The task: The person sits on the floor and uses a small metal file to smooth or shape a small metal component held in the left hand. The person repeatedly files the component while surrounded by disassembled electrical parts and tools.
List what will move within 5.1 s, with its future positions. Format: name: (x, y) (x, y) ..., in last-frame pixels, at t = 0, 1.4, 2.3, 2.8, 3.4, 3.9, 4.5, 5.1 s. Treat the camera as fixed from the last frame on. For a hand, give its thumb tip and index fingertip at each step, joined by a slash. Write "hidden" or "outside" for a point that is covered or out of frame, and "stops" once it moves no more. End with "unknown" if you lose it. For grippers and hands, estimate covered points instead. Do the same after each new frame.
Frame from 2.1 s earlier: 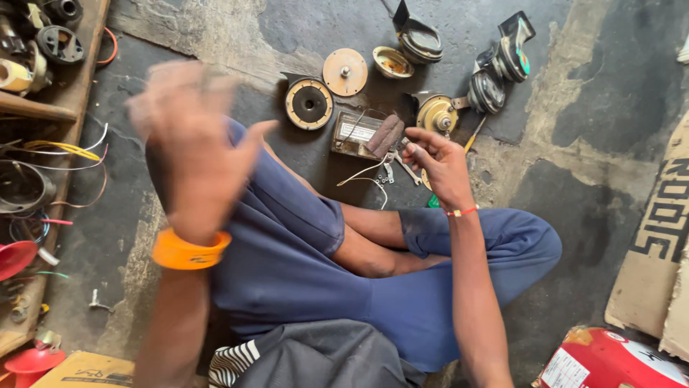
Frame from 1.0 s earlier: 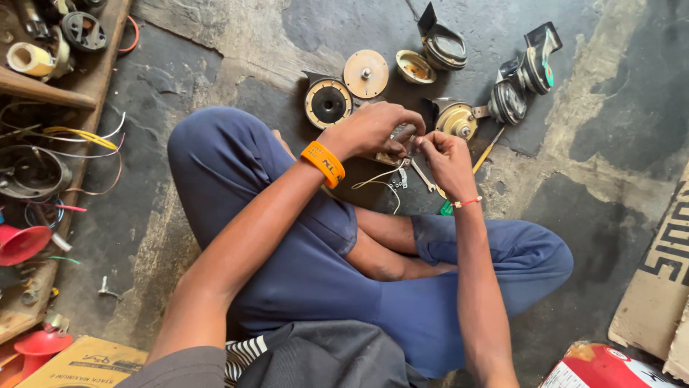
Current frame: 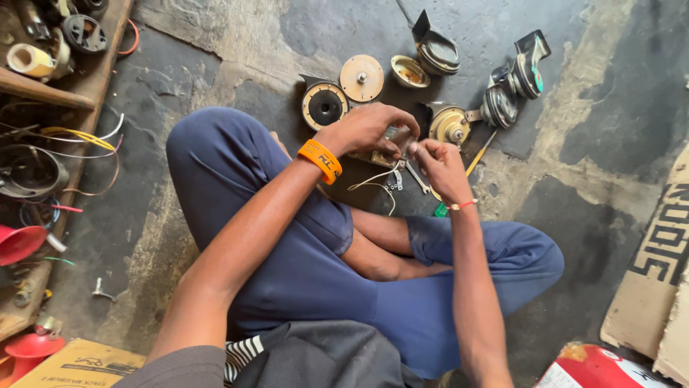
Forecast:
small metal contact strip: (411, 147) (413, 144) (414, 140) (412, 144) (430, 145) (424, 164) (422, 159) (422, 159)
right hand: (409, 147)/(410, 162) (419, 147)/(419, 140) (417, 141)/(415, 155) (419, 140)/(415, 153) (434, 144)/(432, 159) (427, 169)/(434, 162) (425, 234)/(434, 210) (444, 231)/(445, 224)

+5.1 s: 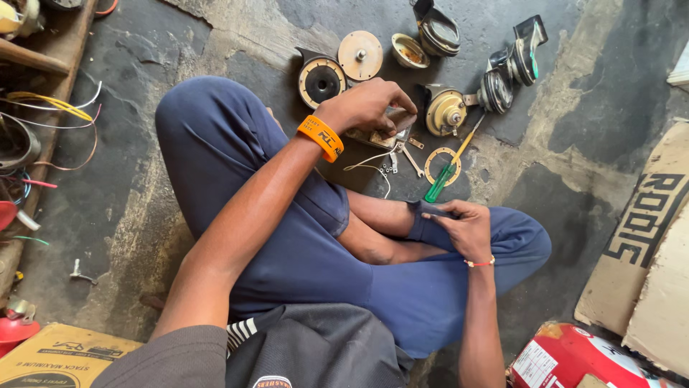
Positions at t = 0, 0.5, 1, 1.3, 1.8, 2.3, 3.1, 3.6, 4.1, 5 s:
small metal contact strip: (394, 162) (394, 162) (393, 159) (440, 161) (454, 172) (415, 127) (413, 126) (417, 119) (416, 121) (423, 123)
right hand: (433, 216)/(433, 209) (439, 197)/(445, 196) (390, 163)/(398, 158) (438, 172)/(433, 169) (458, 175)/(450, 173) (421, 128)/(421, 123) (421, 127)/(419, 130) (420, 123)/(419, 137) (416, 121)/(414, 137) (430, 127)/(421, 131)

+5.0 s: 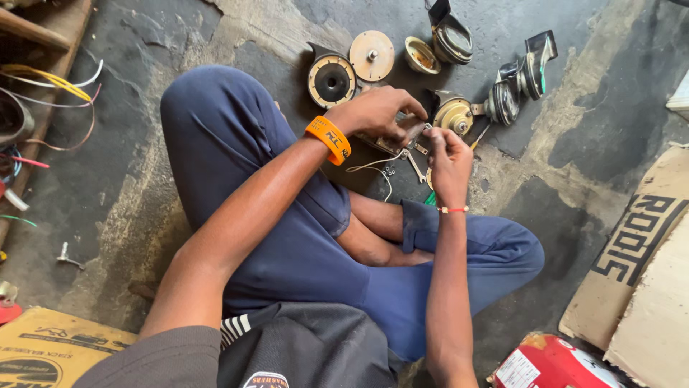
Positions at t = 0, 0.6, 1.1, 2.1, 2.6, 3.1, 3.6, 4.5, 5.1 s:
small metal contact strip: (427, 128) (422, 133) (422, 133) (417, 133) (417, 137) (416, 138) (415, 137) (410, 134) (421, 143)
right hand: (433, 132)/(423, 135) (427, 137)/(422, 137) (426, 137)/(422, 140) (423, 133)/(418, 146) (424, 134)/(420, 150) (422, 135)/(417, 148) (422, 132)/(417, 148) (417, 132)/(410, 144) (422, 136)/(421, 147)

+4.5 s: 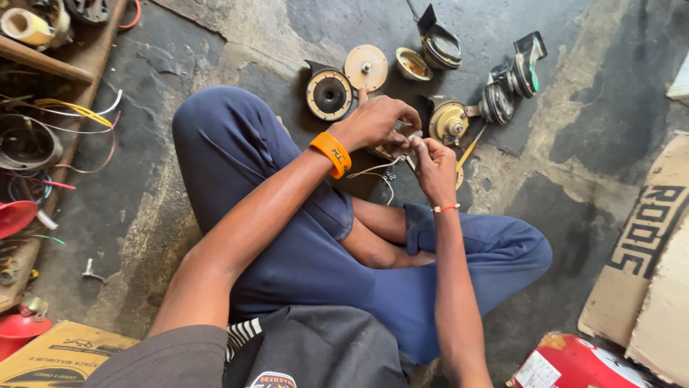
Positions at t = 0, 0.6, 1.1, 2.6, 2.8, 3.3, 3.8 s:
brown folded abrasive strip: (406, 131) (407, 141) (403, 138) (401, 138) (403, 139) (411, 106) (406, 138)
small metal contact strip: (411, 140) (423, 148) (405, 147) (413, 136) (414, 136) (439, 145) (420, 146)
left hand: (405, 146)/(411, 129) (404, 145)/(413, 129) (395, 154)/(410, 132) (402, 151)/(416, 131) (398, 149)/(412, 129) (412, 108)/(416, 94) (401, 142)/(392, 127)
right hand: (418, 138)/(412, 151) (423, 142)/(423, 152) (414, 145)/(410, 158) (418, 138)/(415, 156) (416, 136)/(412, 154) (445, 145)/(441, 163) (426, 147)/(421, 163)

